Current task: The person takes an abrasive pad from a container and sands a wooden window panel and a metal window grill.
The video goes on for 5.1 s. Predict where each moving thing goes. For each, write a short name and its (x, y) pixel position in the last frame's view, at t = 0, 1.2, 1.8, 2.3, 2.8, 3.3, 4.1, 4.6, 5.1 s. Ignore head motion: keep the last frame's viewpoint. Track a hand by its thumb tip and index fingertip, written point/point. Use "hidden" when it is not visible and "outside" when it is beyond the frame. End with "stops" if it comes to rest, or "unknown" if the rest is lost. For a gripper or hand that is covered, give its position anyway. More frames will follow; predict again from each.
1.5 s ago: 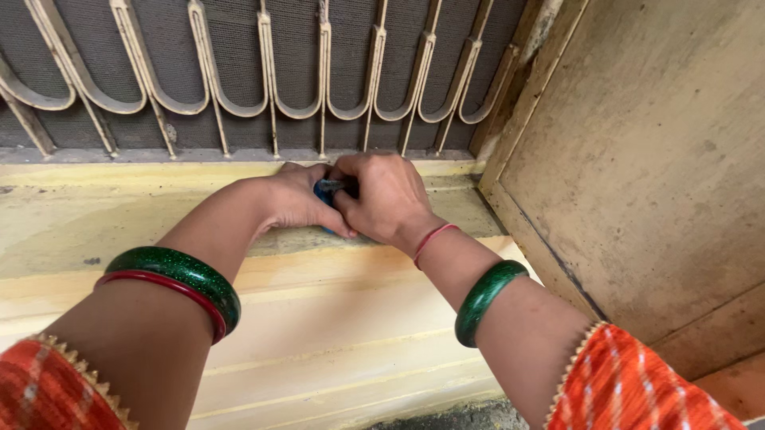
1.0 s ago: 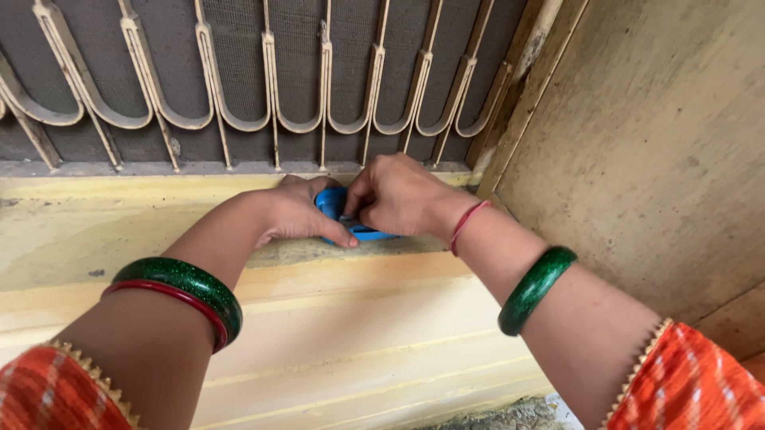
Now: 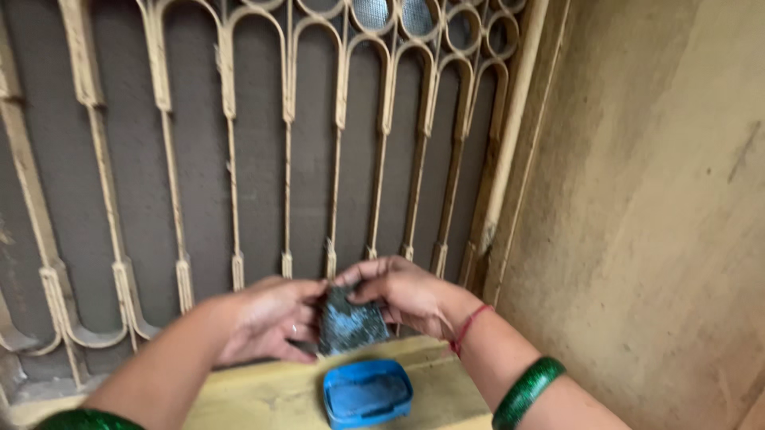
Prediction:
dark green abrasive scrub pad: (350, 321) outside hidden hidden hidden hidden hidden hidden hidden
left hand: (327, 279)/(345, 310) outside unknown
right hand: (350, 298)/(333, 286) outside unknown

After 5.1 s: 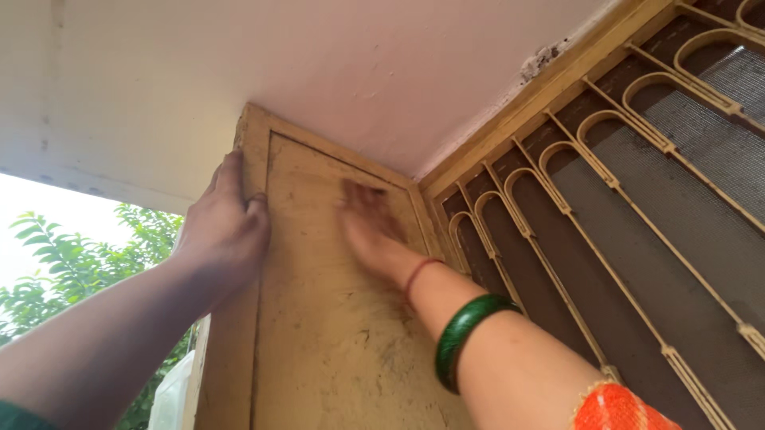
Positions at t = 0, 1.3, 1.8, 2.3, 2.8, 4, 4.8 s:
dark green abrasive scrub pad: (368, 196) (307, 202) (406, 233) (305, 149) (285, 142) (317, 154) (242, 155)
left hand: (254, 199)/(227, 153) (253, 183)/(231, 161) (248, 194)/(216, 151) (261, 188)/(218, 134) (264, 194)/(220, 146) (246, 171)/(225, 148) (173, 147)/(216, 170)
right hand: (339, 205)/(350, 178) (276, 240)/(286, 191) (377, 239)/(401, 217) (280, 151)/(291, 134) (255, 150)/(268, 128) (316, 168)/(322, 161) (217, 190)/(239, 154)

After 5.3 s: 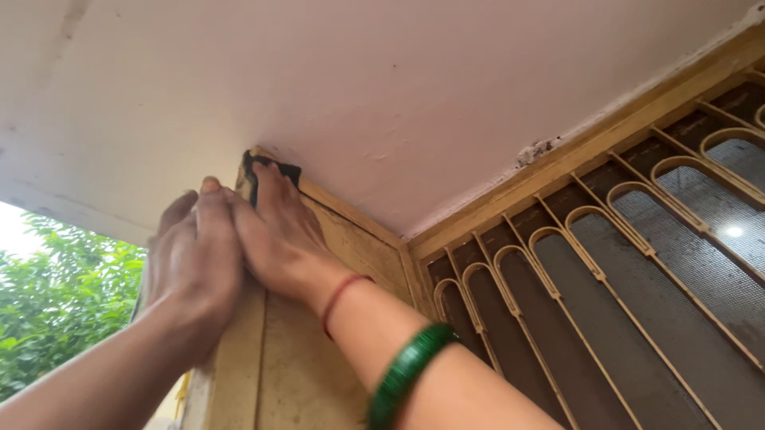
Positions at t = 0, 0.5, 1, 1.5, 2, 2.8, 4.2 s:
dark green abrasive scrub pad: (273, 174) (361, 218) (328, 213) (357, 222) (385, 232) (311, 185) (259, 230)
left hand: (205, 186)/(221, 209) (250, 204)/(244, 172) (255, 209)/(252, 177) (252, 215)/(263, 190) (257, 202)/(239, 163) (259, 205)/(256, 181) (174, 204)/(208, 247)
right hand: (228, 189)/(265, 159) (331, 208)/(347, 190) (304, 206)/(328, 199) (330, 210)/(351, 213) (359, 227)/(381, 221) (290, 181)/(299, 167) (203, 239)/(247, 200)

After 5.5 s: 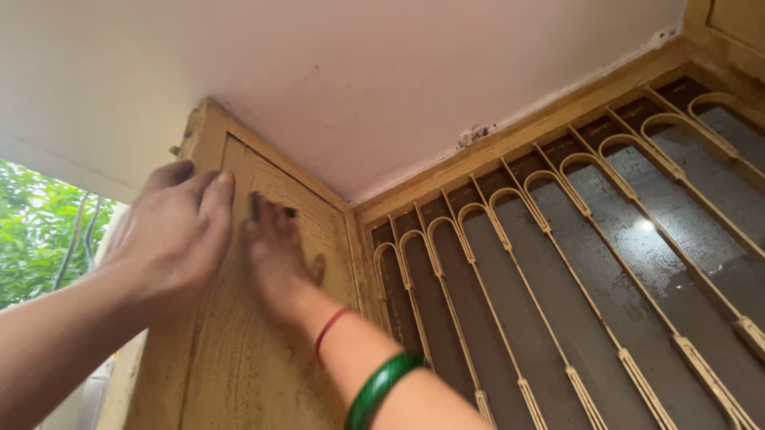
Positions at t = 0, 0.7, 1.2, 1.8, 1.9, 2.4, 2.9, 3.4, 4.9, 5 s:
dark green abrasive scrub pad: (273, 210) (345, 263) (348, 221) hidden hidden hidden (354, 239) (345, 253) (313, 291) (341, 302)
left hand: (221, 180)/(215, 171) (235, 220)/(246, 189) (251, 226)/(263, 194) (263, 229)/(271, 197) (266, 226)/(271, 198) (267, 236)/(267, 207) (273, 242)/(271, 225) (269, 256)/(275, 222) (275, 256)/(257, 259) (270, 253)/(253, 262)
right hand: (249, 229)/(263, 202) (311, 262)/(330, 241) (331, 217)/(340, 198) (300, 182)/(299, 170) (312, 187)/(311, 182) (284, 168)/(278, 159) (335, 239)/(353, 232) (327, 251)/(347, 242) (276, 314)/(293, 261) (311, 314)/(327, 281)

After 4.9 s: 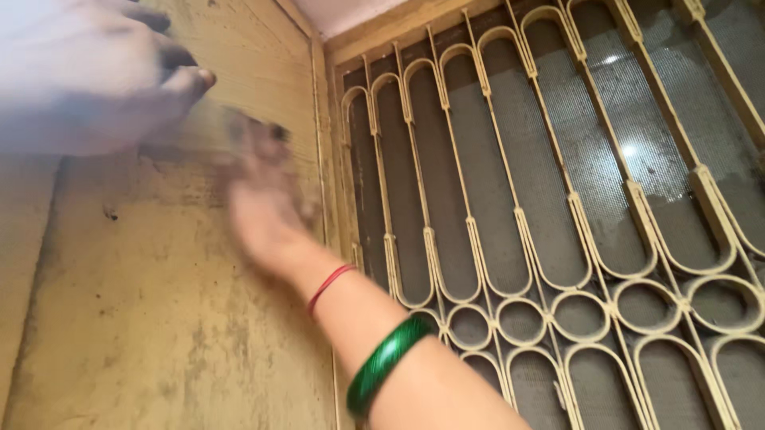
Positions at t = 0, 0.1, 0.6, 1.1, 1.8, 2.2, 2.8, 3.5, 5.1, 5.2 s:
dark green abrasive scrub pad: (258, 135) (298, 158) (296, 183) (113, 181) (216, 169) (292, 145) (167, 204) (273, 151) (22, 20) outside
left hand: (199, 73)/(180, 83) (187, 63)/(172, 84) (182, 101)/(144, 129) (182, 62)/(168, 95) (200, 85)/(188, 90) (126, 43)/(108, 65) (128, 57)/(119, 26) outside outside outside
right hand: (207, 156)/(232, 92) (258, 166)/(283, 133) (251, 189)/(284, 157) outside/(123, 88) (162, 227)/(221, 151) (242, 150)/(273, 118) (126, 308)/(121, 237) (226, 165)/(257, 128) outside outside

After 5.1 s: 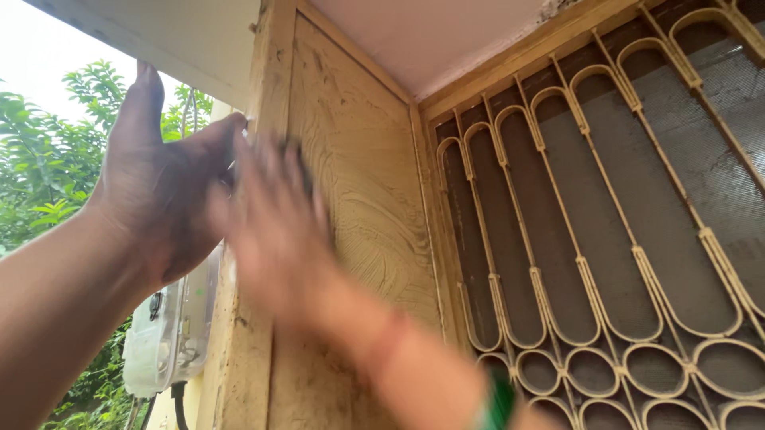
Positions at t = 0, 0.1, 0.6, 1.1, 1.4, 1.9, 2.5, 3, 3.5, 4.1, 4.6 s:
dark green abrasive scrub pad: (280, 167) (265, 252) (274, 121) (302, 58) (271, 164) (288, 44) (280, 10) (356, 57) (349, 35) (312, 3) (372, 70)
left hand: (136, 65)/(261, 126) (137, 64)/(252, 126) (136, 46)/(265, 100) (159, 32)/(233, 102) (203, 11)/(245, 92) outside/(240, 70) (262, 63)/(248, 56) (291, 70)/(272, 17) (297, 73)/(277, 15) (311, 77)/(283, 30) (312, 85)/(311, 43)
right hand: (224, 209)/(241, 143) (225, 329)/(257, 227) (219, 163)/(223, 97) (254, 59)/(289, 26) (232, 228)/(251, 145) (245, 37)/(269, 9) (275, 14)/outside (360, 79)/(353, 62) (340, 46)/(345, 31) outside (329, 42)/(339, 33)

